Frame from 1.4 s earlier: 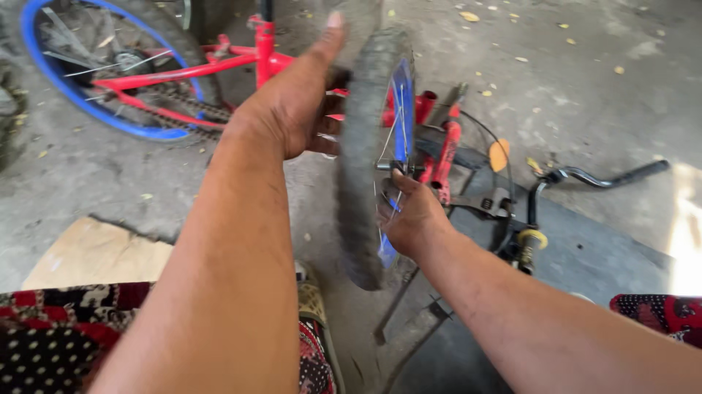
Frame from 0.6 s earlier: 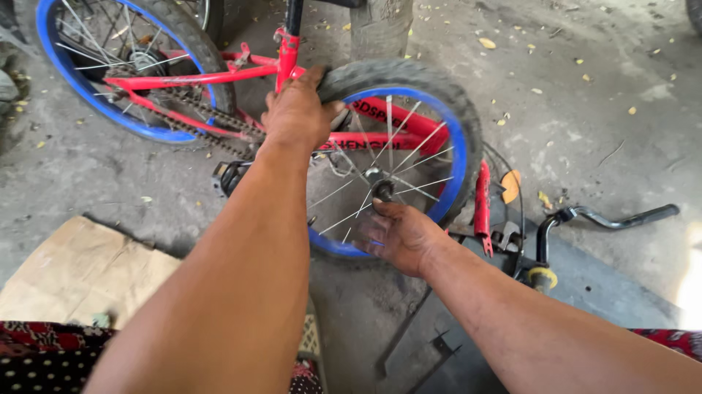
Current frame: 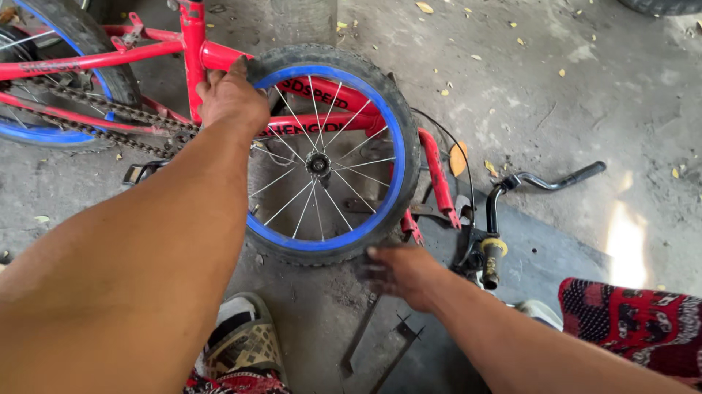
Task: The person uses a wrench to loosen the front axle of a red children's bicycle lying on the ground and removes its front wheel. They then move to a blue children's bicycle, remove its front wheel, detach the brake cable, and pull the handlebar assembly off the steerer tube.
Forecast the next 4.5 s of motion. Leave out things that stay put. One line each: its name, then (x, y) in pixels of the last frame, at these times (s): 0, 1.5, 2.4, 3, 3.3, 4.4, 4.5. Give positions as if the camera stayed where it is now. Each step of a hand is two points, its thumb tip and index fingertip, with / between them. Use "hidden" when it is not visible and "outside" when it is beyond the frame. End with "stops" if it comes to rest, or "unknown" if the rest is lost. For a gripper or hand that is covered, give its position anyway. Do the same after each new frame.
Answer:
small metal axle washer: hidden hidden hidden (311, 165) (315, 166) (325, 158) (325, 158)
left hand: (262, 93)/(238, 57) (434, 310)/(429, 311) (321, 180)/(322, 186) (307, 162)/(308, 165) (306, 167)/(300, 170) (451, 290)/(450, 293) (459, 293)/(459, 297)
right hand: (371, 250)/(368, 250) (458, 326)/(479, 328) (337, 184)/(333, 191) (323, 168)/(317, 170) (327, 175)/(321, 179) (500, 337)/(506, 342) (501, 340)/(507, 342)

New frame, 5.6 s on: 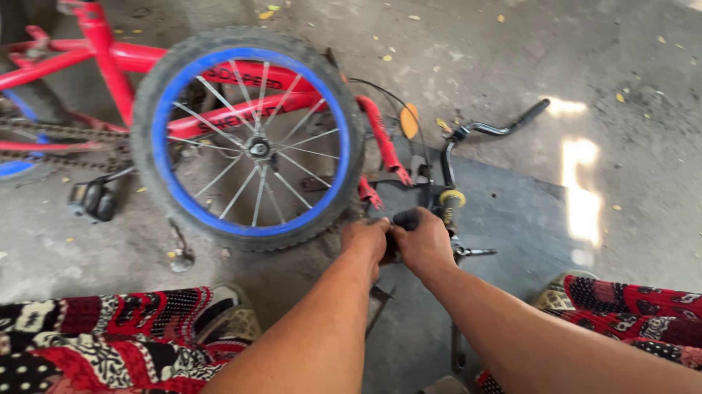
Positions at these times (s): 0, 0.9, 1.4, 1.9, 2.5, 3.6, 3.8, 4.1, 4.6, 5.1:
small bicycle wheel with blue rim: (250, 139) (250, 139) (256, 140) (265, 133) (260, 144) stops
left hand: (388, 218)/(383, 223) (239, 140)/(243, 147) (265, 148)/(256, 143) (287, 153)/(281, 151) (290, 165)/(281, 159) (296, 166)/(270, 147) (297, 167)/(272, 148) (296, 168)/(271, 150) (294, 169)/(275, 152) (292, 170)/(276, 155)
right hand: (393, 226)/(400, 223) (263, 161)/(280, 158) (279, 165)/(295, 164) (302, 173)/(319, 170) (299, 177)/(314, 175) (316, 157)/(324, 174) (311, 170)/(315, 187) (321, 165)/(324, 197) (307, 169)/(324, 175) (308, 166)/(319, 175)

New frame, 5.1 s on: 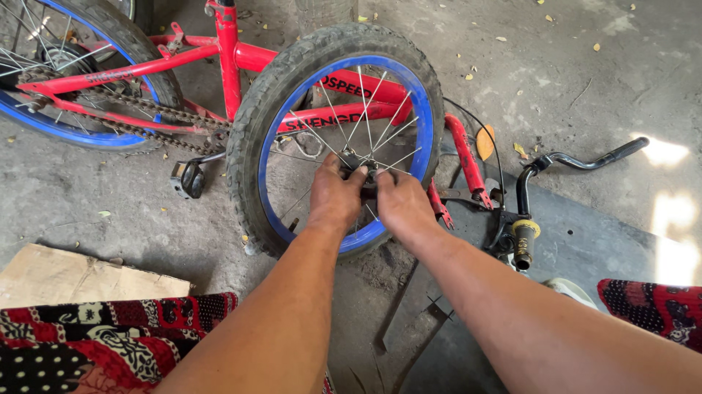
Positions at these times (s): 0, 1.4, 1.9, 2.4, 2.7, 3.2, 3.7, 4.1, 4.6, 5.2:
small bicycle wheel with blue rim: (338, 144) (337, 146) (336, 147) (336, 145) (336, 146) (336, 148) (342, 144) (359, 175) (387, 170) (298, 231)
small metal axle nut: (372, 172) (370, 172) (369, 173) (369, 175) (364, 175) (356, 174) (349, 174) hidden hidden hidden
left hand: (365, 170)/(351, 155) (365, 171)/(349, 160) (363, 171)/(343, 158) (363, 172)/(342, 158) (363, 173)/(341, 158) (362, 175)/(340, 159) (326, 144)/(326, 150) (336, 157)/(322, 163) (405, 138)/(352, 139) (318, 156)/(265, 143)
right hand: (381, 168)/(387, 178) (379, 176)/(392, 184) (380, 171)/(389, 181) (377, 177)/(388, 183) (387, 167)/(383, 189) (390, 172)/(379, 198) (448, 166)/(474, 181) (473, 161)/(452, 184) (468, 150)/(466, 162) (309, 216)/(336, 192)

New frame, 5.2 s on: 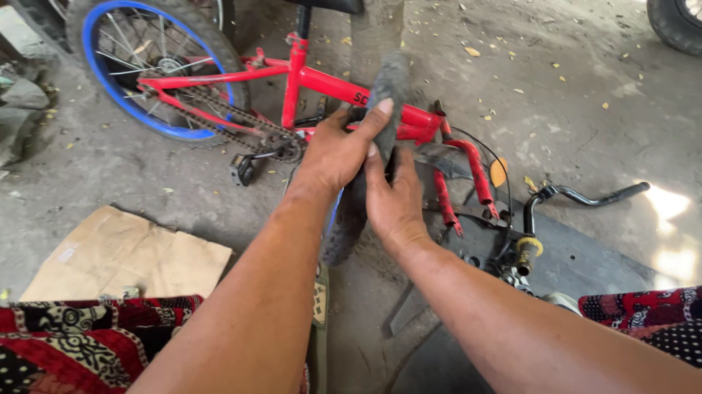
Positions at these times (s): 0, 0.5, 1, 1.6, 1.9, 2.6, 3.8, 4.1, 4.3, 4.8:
small bicycle wheel with blue rim: (364, 159) (310, 169) (388, 169) (402, 154) stops
small metal axle washer: hidden hidden hidden hidden hidden hidden (499, 293) (498, 292) (500, 293) (467, 244)
left hand: (387, 107)/(342, 112) (310, 135)/(296, 115) (342, 125)/(349, 131) (356, 109)/(339, 94) (351, 105)/(337, 91) (394, 159)/(381, 151) (488, 282)/(488, 279) (488, 286)/(491, 285) (489, 287)/(490, 286) (470, 244)/(463, 257)
right hand: (373, 149)/(387, 148) (368, 200)/(366, 194) (434, 198)/(421, 197) (430, 171)/(420, 171) (425, 160)/(414, 162) (419, 179)/(413, 180) (497, 298)/(509, 302) (496, 295)/(510, 299) (496, 295)/(510, 299) (471, 253)/(473, 252)

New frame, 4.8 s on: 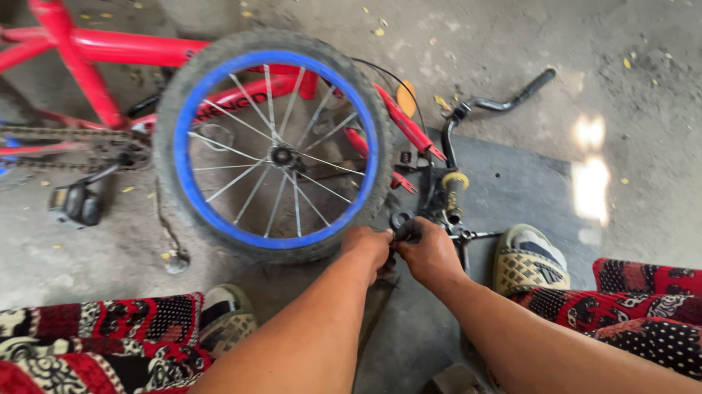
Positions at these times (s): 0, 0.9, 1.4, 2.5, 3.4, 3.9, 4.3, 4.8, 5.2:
small metal axle washer: (391, 232) (290, 154) (281, 152) (285, 152) (285, 152) (285, 152) hidden hidden hidden
small metal axle nut: hidden hidden hidden (439, 251) (358, 203) (300, 168) (281, 150) stops
left hand: (394, 228)/(391, 243) (283, 157)/(282, 157) (277, 156)/(270, 158) (408, 231)/(414, 233) (358, 192)/(365, 197) (297, 168)/(301, 174) (271, 159)/(273, 159) (274, 152)/(275, 148) (267, 146)/(277, 149)
right hand: (398, 243)/(400, 240) (299, 156)/(301, 153) (293, 159)/(294, 155) (433, 255)/(457, 252) (366, 191)/(364, 201) (303, 170)/(306, 161) (284, 159)/(293, 148) (280, 157)/(294, 145) (275, 160)/(297, 141)

